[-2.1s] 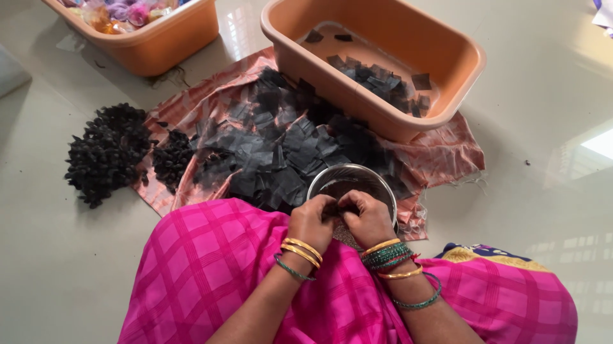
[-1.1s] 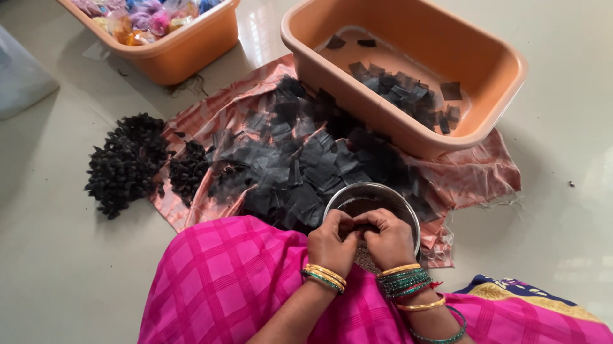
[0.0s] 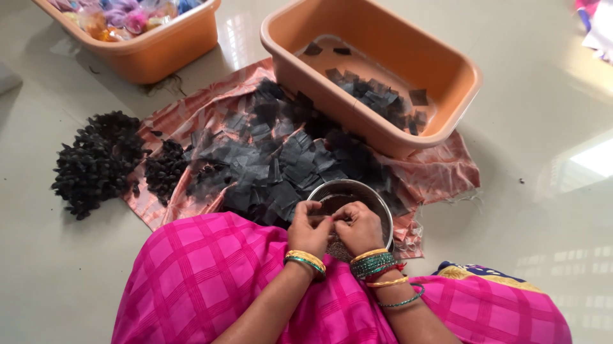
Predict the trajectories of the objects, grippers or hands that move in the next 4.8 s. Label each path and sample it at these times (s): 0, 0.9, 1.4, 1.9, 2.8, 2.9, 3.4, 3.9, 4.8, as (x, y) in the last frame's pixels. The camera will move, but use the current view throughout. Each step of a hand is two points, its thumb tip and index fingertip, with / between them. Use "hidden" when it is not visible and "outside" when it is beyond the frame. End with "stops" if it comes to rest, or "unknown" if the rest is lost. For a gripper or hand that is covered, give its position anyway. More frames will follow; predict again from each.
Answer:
left hand: (331, 217)/(321, 206) (334, 226)/(338, 211) (332, 223)/(336, 210) (328, 220)/(333, 221) (329, 223)/(328, 224) (328, 222)/(327, 220) (333, 222)/(332, 217) (325, 218)/(321, 215) (329, 219)/(332, 213)

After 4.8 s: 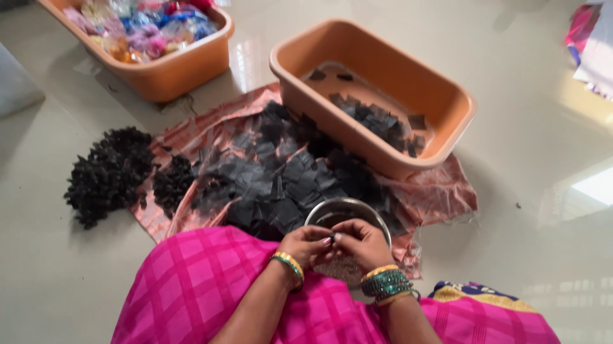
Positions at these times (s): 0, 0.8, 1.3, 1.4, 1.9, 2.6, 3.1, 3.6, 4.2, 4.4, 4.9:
right hand: (339, 237)/(336, 229) (341, 249)/(343, 245) (339, 252)/(342, 246) (338, 251)/(341, 245) (340, 247)/(342, 242) (340, 243)/(344, 239) (342, 246)/(341, 236) (344, 245)/(343, 233) (341, 246)/(341, 238) (340, 244)/(342, 238) (334, 240)/(334, 238)

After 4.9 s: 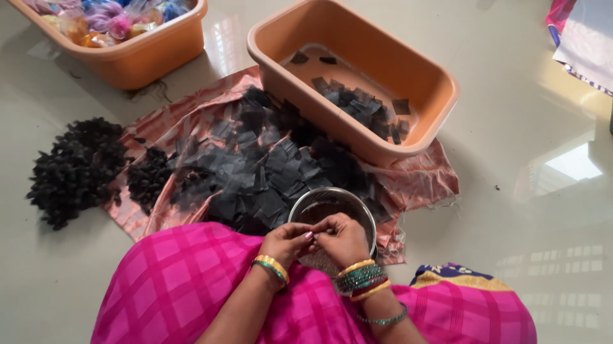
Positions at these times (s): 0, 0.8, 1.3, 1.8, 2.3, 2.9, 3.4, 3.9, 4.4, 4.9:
left hand: (308, 232)/(310, 227) (313, 230)/(322, 223) (304, 215)/(312, 214) (313, 231)/(320, 233) (316, 241)/(322, 241) (318, 242)/(321, 237) (312, 228)/(313, 237) (321, 233)/(325, 236) (303, 212)/(300, 216) (180, 155)/(165, 133)
right hand: (314, 232)/(315, 231) (323, 220)/(322, 216) (314, 222)/(307, 203) (319, 246)/(311, 225) (324, 246)/(320, 238) (327, 221)/(324, 238) (333, 223)/(325, 224) (328, 226)/(325, 235) (340, 218)/(337, 247) (323, 215)/(322, 230)

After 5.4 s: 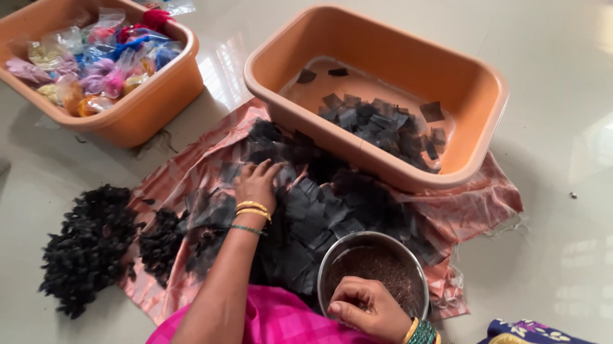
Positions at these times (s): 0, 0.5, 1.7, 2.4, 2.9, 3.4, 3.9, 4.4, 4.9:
small black fabric piece: (278, 175) (286, 178) (343, 286) (344, 285) (347, 284) (353, 291) (347, 291) (349, 287) (343, 295)
left hand: (272, 184)/(278, 163) (281, 183)/(277, 180) (331, 279)/(334, 272) (341, 281)/(342, 273) (339, 282)/(340, 271) (340, 286)/(343, 278) (330, 279)/(332, 275) (342, 288)/(341, 277) (334, 292)/(338, 285)
right hand: (333, 310)/(335, 312) (348, 276)/(346, 277) (372, 294)/(366, 291) (356, 311)/(351, 308) (368, 277)/(362, 264) (361, 282)/(361, 276) (356, 309)/(345, 285) (358, 292)/(356, 284) (357, 304)/(347, 293)

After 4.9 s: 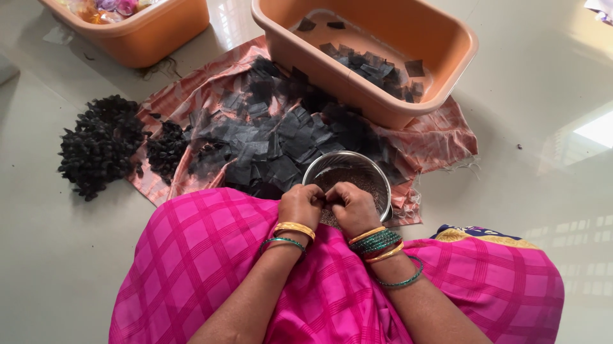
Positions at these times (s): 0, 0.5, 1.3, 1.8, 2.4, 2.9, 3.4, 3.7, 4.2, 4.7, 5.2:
small black fabric piece: (325, 200) (330, 202) (330, 199) (329, 201) (331, 188) (325, 179) (323, 179) (328, 190) (332, 193) (338, 192) (345, 190)
left hand: (317, 200)/(321, 195) (329, 206)/(308, 186) (320, 200)/(316, 189) (327, 203)/(322, 198) (335, 194)/(343, 187) (327, 186)/(333, 179) (321, 178)/(329, 180) (327, 192)/(327, 193) (332, 197)/(328, 198) (340, 193)/(335, 194) (339, 192)/(339, 196)
right hand: (335, 205)/(329, 195) (334, 207)/(327, 197) (340, 199)/(332, 193) (332, 205)/(332, 200) (337, 186)/(335, 182) (329, 178)/(332, 176) (332, 187)/(329, 181) (335, 197)/(331, 186) (337, 196)/(339, 196) (340, 182)/(334, 195) (352, 173)/(351, 196)

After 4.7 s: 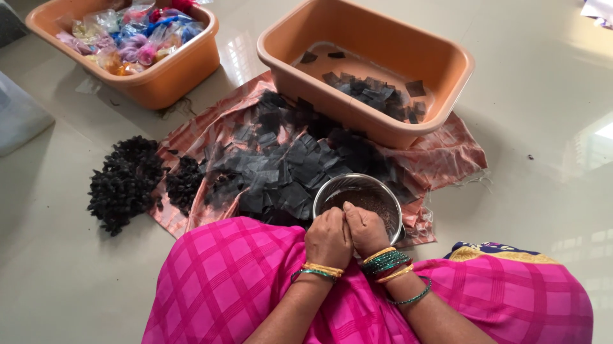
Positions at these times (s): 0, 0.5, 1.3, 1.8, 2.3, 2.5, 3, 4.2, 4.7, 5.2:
small black fabric piece: hidden hidden hidden hidden hidden hidden hidden (327, 163) (310, 162) (308, 211)
left hand: (346, 217)/(341, 219) (346, 216)/(347, 219) (339, 207)/(338, 217) (352, 223)/(350, 223) (346, 212)/(348, 219) (343, 211)/(346, 220) (198, 167)/(199, 173) (337, 177)/(331, 168) (319, 159)/(314, 160) (305, 202)/(305, 200)
right hand: (346, 206)/(342, 219) (357, 197)/(358, 219) (345, 207)/(343, 216) (354, 209)/(363, 225) (355, 208)/(348, 210) (348, 214)/(344, 216) (342, 201)/(338, 204) (339, 200)/(340, 200) (342, 202)/(344, 202) (369, 220)/(366, 217)

